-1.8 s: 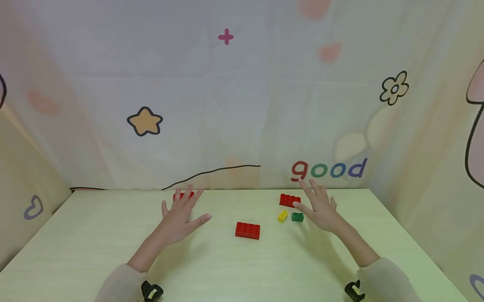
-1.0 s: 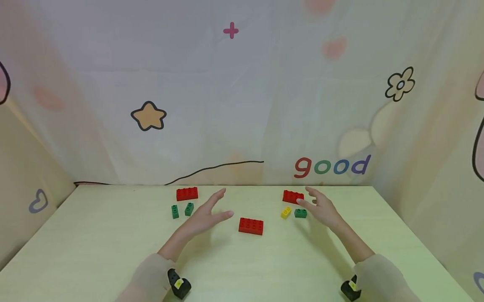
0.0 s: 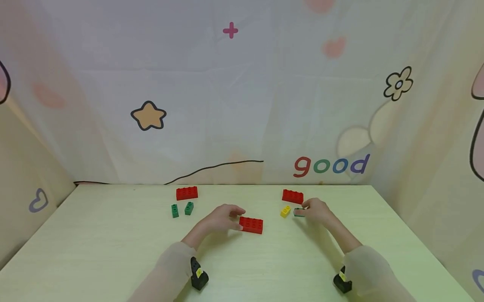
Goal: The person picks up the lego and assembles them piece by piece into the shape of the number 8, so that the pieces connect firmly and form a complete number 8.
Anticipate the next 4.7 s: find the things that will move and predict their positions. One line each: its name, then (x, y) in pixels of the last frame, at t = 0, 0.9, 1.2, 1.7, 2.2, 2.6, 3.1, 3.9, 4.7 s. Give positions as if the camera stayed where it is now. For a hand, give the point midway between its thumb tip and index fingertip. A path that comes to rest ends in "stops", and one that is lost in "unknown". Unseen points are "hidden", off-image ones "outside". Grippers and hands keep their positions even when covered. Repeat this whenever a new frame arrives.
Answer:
small green lego brick: (299, 212) (297, 212) (298, 212) (289, 210) (271, 213) (255, 218) (245, 221) stops
right hand: (298, 206) (295, 208) (296, 208) (288, 206) (271, 208) (256, 213) (247, 214) stops

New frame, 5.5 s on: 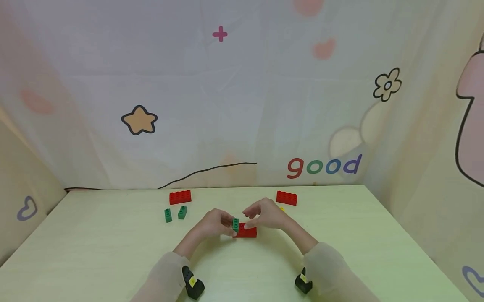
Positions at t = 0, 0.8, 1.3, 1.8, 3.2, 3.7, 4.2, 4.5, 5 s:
small yellow lego brick: (282, 210) (279, 213) (278, 212) (277, 213) (254, 224) stops
right hand: (246, 215) (280, 205) (279, 207) (277, 207) (255, 217) stops

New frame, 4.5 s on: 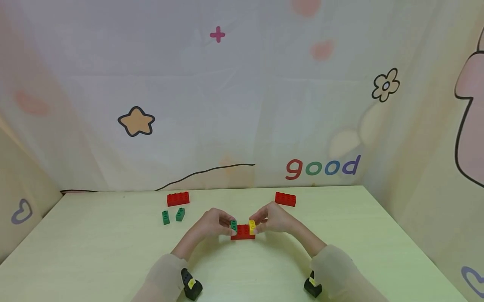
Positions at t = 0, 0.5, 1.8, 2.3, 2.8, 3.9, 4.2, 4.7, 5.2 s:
long red lego brick: (285, 199) (285, 199) (285, 199) (285, 199) (285, 199) (260, 210) (250, 216) (243, 220) (243, 221)
right hand: (254, 220) (254, 219) (290, 191) (290, 194) (290, 195) (268, 204) (258, 209) (252, 213) (252, 214)

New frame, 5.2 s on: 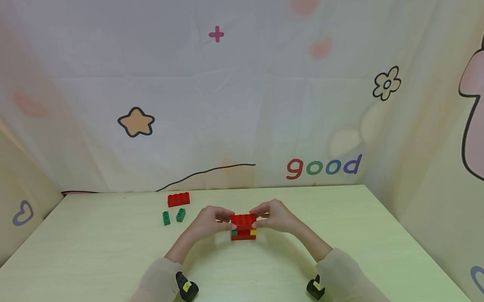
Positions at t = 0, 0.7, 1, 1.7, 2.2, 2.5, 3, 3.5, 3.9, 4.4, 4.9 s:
small green lego brick: (166, 218) (166, 218) (166, 218) (166, 218) (166, 218) (166, 218) (166, 218) (165, 217) (166, 217) (186, 214) (220, 216)
left hand: (238, 215) (240, 216) (239, 217) (239, 218) (213, 211) (191, 206) (177, 208) (175, 211) (176, 211) (193, 208) (226, 209)

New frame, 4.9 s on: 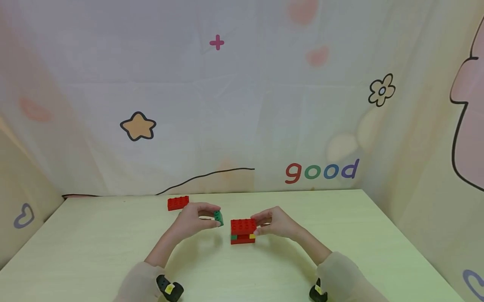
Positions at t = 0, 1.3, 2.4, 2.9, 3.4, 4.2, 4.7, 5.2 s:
small green lego brick: (219, 218) (252, 217) stops
left hand: (225, 212) (257, 211) (258, 214) (257, 215) (251, 212) (203, 207) (189, 209) (189, 212)

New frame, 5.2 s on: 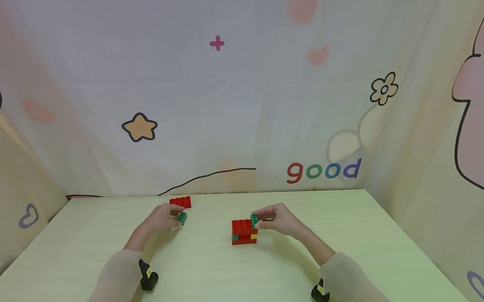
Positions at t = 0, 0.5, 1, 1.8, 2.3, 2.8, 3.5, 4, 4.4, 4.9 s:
small green lego brick: (181, 218) (183, 218) (187, 218) (221, 218) (232, 220) stops
left hand: (191, 212) (191, 212) (196, 212) (226, 212) (238, 214) (237, 215) (237, 216) (237, 215) (237, 215) (231, 212)

